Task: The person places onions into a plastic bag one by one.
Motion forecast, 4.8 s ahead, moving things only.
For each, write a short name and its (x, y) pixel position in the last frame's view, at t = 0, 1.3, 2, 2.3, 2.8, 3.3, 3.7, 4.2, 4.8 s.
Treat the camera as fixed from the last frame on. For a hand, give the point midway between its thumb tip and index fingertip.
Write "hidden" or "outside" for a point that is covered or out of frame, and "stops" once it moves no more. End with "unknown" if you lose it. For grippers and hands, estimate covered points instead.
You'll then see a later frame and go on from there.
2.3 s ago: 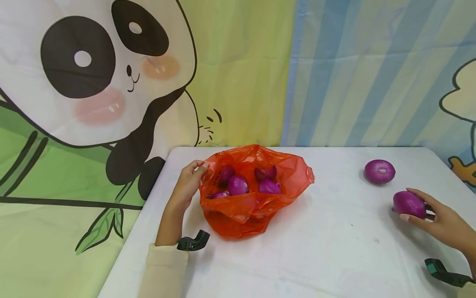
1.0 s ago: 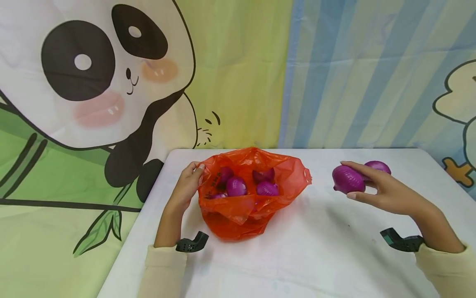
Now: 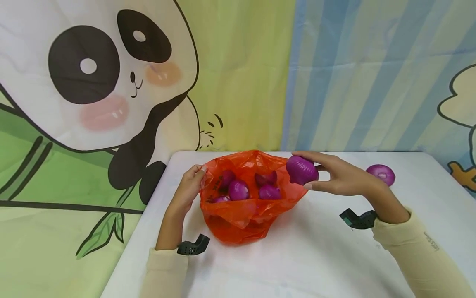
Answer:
peeled purple onion: (301, 170) (256, 173) (241, 184) (240, 190) stops
right hand: (298, 172) (250, 174) (236, 179) (238, 179) (247, 178) (260, 169) (277, 167) (295, 165) (317, 168)

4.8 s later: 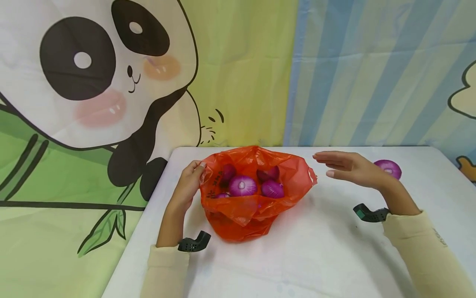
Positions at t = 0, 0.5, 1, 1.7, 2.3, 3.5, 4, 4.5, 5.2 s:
peeled purple onion: (388, 170) (388, 170) (388, 170) (388, 170) (386, 171) (376, 166) (361, 159) (349, 154) (327, 147)
right hand: (322, 165) (350, 169) (384, 161) (396, 164) (390, 168) (378, 161) (364, 155) (353, 150) (330, 144)

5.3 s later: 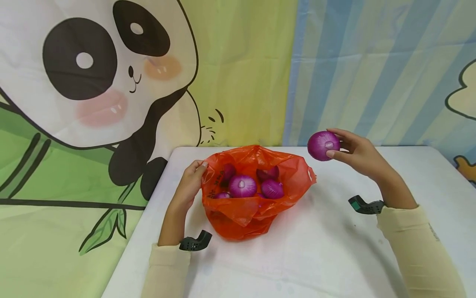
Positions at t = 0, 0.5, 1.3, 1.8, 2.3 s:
peeled purple onion: (324, 146) (306, 141) (261, 162) (249, 170) (255, 170)
right hand: (326, 142) (310, 138) (261, 158) (247, 167) (248, 164)

